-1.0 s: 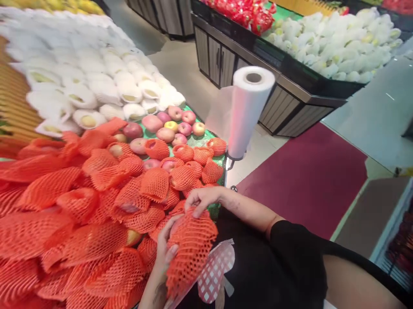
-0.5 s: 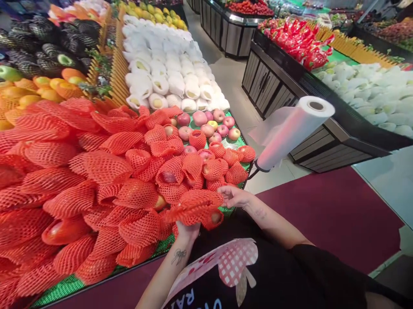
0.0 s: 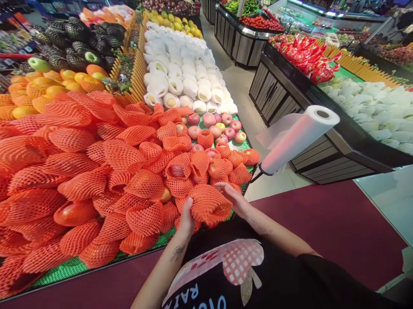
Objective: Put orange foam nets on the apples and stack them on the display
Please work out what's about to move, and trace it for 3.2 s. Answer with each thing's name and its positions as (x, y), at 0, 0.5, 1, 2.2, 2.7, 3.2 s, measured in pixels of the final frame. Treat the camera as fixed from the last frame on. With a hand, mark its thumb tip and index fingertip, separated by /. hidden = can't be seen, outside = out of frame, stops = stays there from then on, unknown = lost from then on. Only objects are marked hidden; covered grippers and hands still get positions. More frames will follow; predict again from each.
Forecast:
orange foam net: (209, 204) (212, 219) (206, 216) (216, 200) (240, 140) (232, 146)
yellow-red apple: (209, 209) (213, 224) (213, 237) (215, 205) (240, 141) (232, 146)
left hand: (193, 195)/(205, 197) (209, 211)/(206, 211) (210, 201)/(209, 204) (215, 214)/(207, 191) (177, 205)/(176, 194) (158, 198)/(156, 191)
right hand: (223, 189)/(216, 187) (214, 220)/(212, 202) (212, 214)/(205, 217) (212, 204)/(218, 184) (232, 143)/(245, 133) (227, 148)/(228, 142)

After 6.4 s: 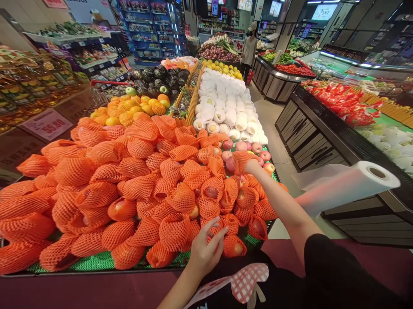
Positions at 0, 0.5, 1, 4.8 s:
orange foam net: hidden (253, 244) (255, 246) (243, 237)
dark red apple: hidden (237, 226) (235, 234) (238, 235)
left hand: (217, 235)/(227, 229) (242, 244)/(233, 214) (234, 248)/(230, 221) (230, 252)/(227, 251)

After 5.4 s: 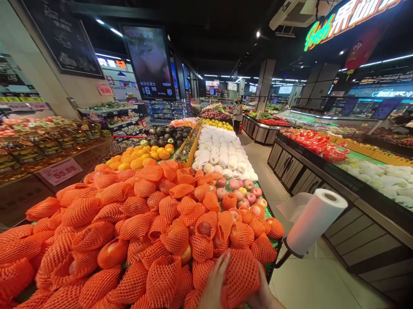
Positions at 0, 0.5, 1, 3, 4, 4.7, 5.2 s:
orange foam net: (241, 275) (234, 270) (243, 194) hidden hidden hidden hidden
dark red apple: (239, 275) (231, 274) (243, 194) hidden hidden hidden hidden
orange foam net: hidden hidden hidden hidden (227, 255) (228, 272) (221, 264)
left hand: (238, 302)/(225, 255) (230, 285)/(226, 258) (213, 281)/(216, 266) (205, 277)/(212, 273) (219, 276)/(222, 271) (216, 282)/(217, 295) (211, 271)/(209, 295)
right hand: (253, 262)/(229, 269) (241, 262)/(229, 253) (238, 201)/(244, 188) (231, 202)/(234, 201) (235, 280)/(237, 275) (238, 276)/(237, 275) (246, 243)/(246, 244)

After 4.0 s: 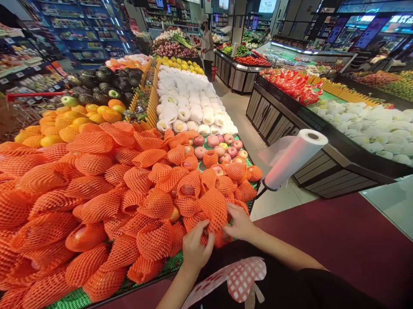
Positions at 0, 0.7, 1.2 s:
orange foam net: (214, 209) (216, 223) (208, 218)
left hand: (208, 228)/(211, 223) (206, 234)/(208, 242) (199, 226)/(200, 244)
right hand: (224, 224)/(225, 220) (226, 221)/(225, 220) (231, 194)/(231, 195)

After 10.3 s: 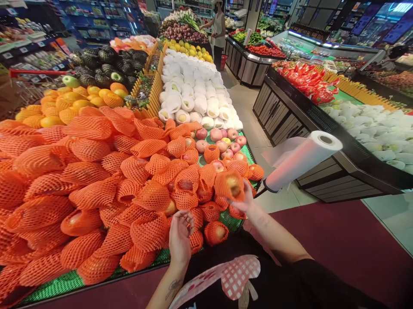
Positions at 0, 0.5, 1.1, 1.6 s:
orange foam net: (228, 186) (248, 147) (244, 151) (236, 161)
yellowish apple: (233, 186) (248, 148) (243, 150) (236, 160)
left hand: (176, 214)/(185, 214) (173, 214)/(183, 214) (170, 213)/(183, 214) (165, 222)/(180, 220)
right hand: (241, 173)/(229, 176) (246, 145)/(255, 142) (240, 148)/(244, 146) (159, 169)/(166, 165)

